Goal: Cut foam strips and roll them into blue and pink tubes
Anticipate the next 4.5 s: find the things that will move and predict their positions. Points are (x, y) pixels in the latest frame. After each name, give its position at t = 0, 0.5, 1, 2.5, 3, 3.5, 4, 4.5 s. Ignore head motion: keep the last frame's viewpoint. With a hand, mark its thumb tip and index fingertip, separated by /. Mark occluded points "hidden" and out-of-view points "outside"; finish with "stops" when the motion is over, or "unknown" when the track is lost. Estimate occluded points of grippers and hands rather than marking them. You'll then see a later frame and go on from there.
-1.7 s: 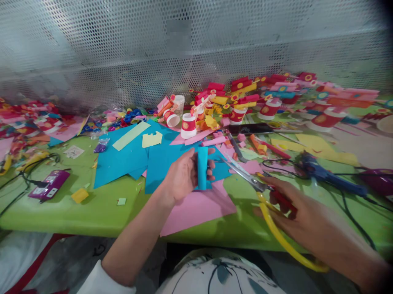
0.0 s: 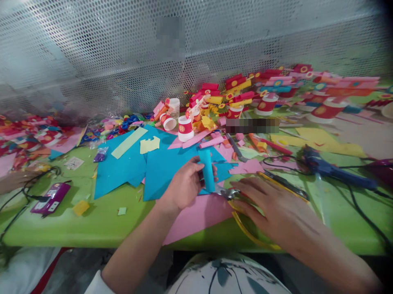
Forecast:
blue foam tube: (208, 171) (214, 166) (208, 169) (211, 171) (213, 175) (214, 178) (210, 174) (212, 171)
left hand: (206, 163)/(207, 159) (215, 166)/(206, 157) (209, 158)/(196, 161) (221, 173)/(212, 159) (228, 180)/(218, 163) (223, 179)/(216, 160) (218, 177)/(211, 157) (219, 172)/(212, 157)
right hand: (237, 198)/(230, 186) (219, 181)/(220, 165) (223, 179)/(221, 169) (228, 180)/(227, 166) (231, 176)/(228, 177) (234, 176)/(231, 185) (238, 176)/(229, 176) (230, 185)/(227, 174)

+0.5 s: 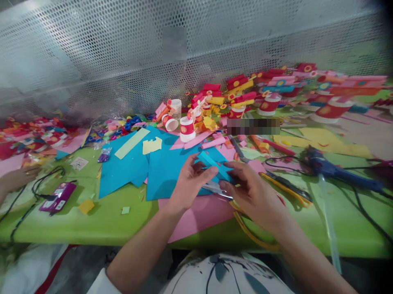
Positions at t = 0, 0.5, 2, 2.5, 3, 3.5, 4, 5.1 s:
blue foam tube: (215, 167) (209, 170) (212, 172) (215, 176) (215, 179) (212, 175) (213, 172) (216, 167)
left hand: (216, 166)/(208, 158) (211, 159)/(198, 162) (222, 173)/(213, 160) (229, 180)/(219, 163) (224, 180)/(217, 161) (220, 177)/(212, 158) (220, 173)/(213, 158) (227, 178)/(219, 172)
right hand: (220, 181)/(222, 166) (224, 179)/(222, 170) (229, 181)/(229, 167) (232, 177)/(229, 177) (235, 177)/(232, 186) (239, 177)/(230, 176) (230, 185)/(228, 175) (231, 182)/(228, 173)

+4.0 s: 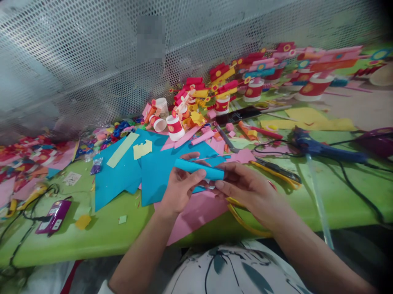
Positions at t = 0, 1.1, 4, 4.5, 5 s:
blue foam tube: (200, 170) (202, 165) (200, 162) stops
dark blue hot glue gun: (321, 148) (321, 148) (345, 139) (285, 166) (282, 166)
left hand: (206, 170)/(199, 155) (213, 174)/(206, 168) (207, 164)/(207, 163) (206, 164)/(205, 159) (208, 165)/(207, 155)
right hand: (216, 182)/(215, 170) (216, 178)/(215, 168) (338, 151)/(335, 168) (272, 181)/(265, 182) (271, 183)/(259, 180)

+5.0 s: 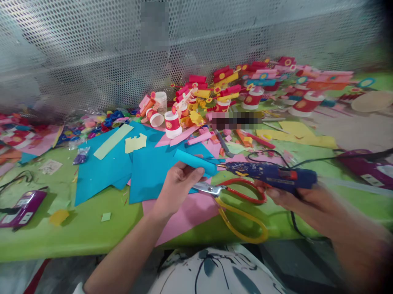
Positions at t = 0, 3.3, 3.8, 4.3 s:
dark blue hot glue gun: (276, 175) (273, 178) (276, 180) (283, 183)
left hand: (206, 167)/(204, 156) (212, 174)/(210, 172) (211, 172)/(208, 173) (208, 172)/(206, 168)
right hand: (265, 191)/(252, 186) (258, 194)/(250, 189) (264, 196)/(251, 192) (270, 198)/(257, 194)

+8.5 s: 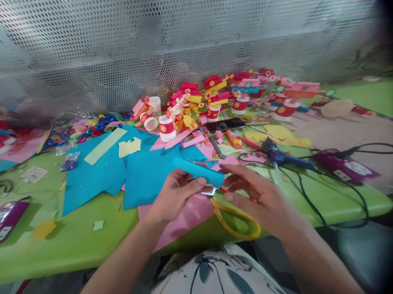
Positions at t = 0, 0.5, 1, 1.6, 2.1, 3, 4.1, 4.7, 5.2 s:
blue foam tube: (199, 172) (202, 177) (205, 179) (212, 197) (214, 185) (213, 186) (210, 188) (207, 188) (208, 190)
left hand: (207, 178)/(207, 170) (212, 184)/(210, 176) (212, 191)/(204, 175) (216, 197)/(207, 188) (212, 191)/(209, 182) (214, 191)/(210, 183) (211, 192)/(210, 184) (214, 190)/(212, 184) (214, 191)/(217, 187)

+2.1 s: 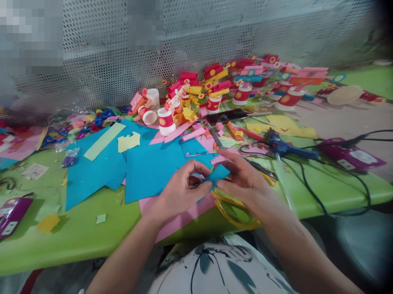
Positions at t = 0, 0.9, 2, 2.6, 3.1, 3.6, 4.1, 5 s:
blue foam tube: (214, 177) (213, 178) (211, 180) (207, 180) (208, 182) (210, 183) (213, 181) (210, 174)
left hand: (212, 182)/(209, 175) (214, 183)/(211, 175) (212, 184)/(211, 176) (215, 182)/(212, 176) (214, 183)/(217, 179) (212, 182)/(215, 175) (211, 183)/(214, 170) (209, 175)/(209, 169)
right hand: (217, 180)/(216, 152) (225, 173)/(231, 175) (226, 176)/(225, 176) (219, 174)/(219, 182) (217, 180)/(220, 183) (220, 172)/(220, 178) (224, 168)/(225, 174) (220, 173)/(216, 166)

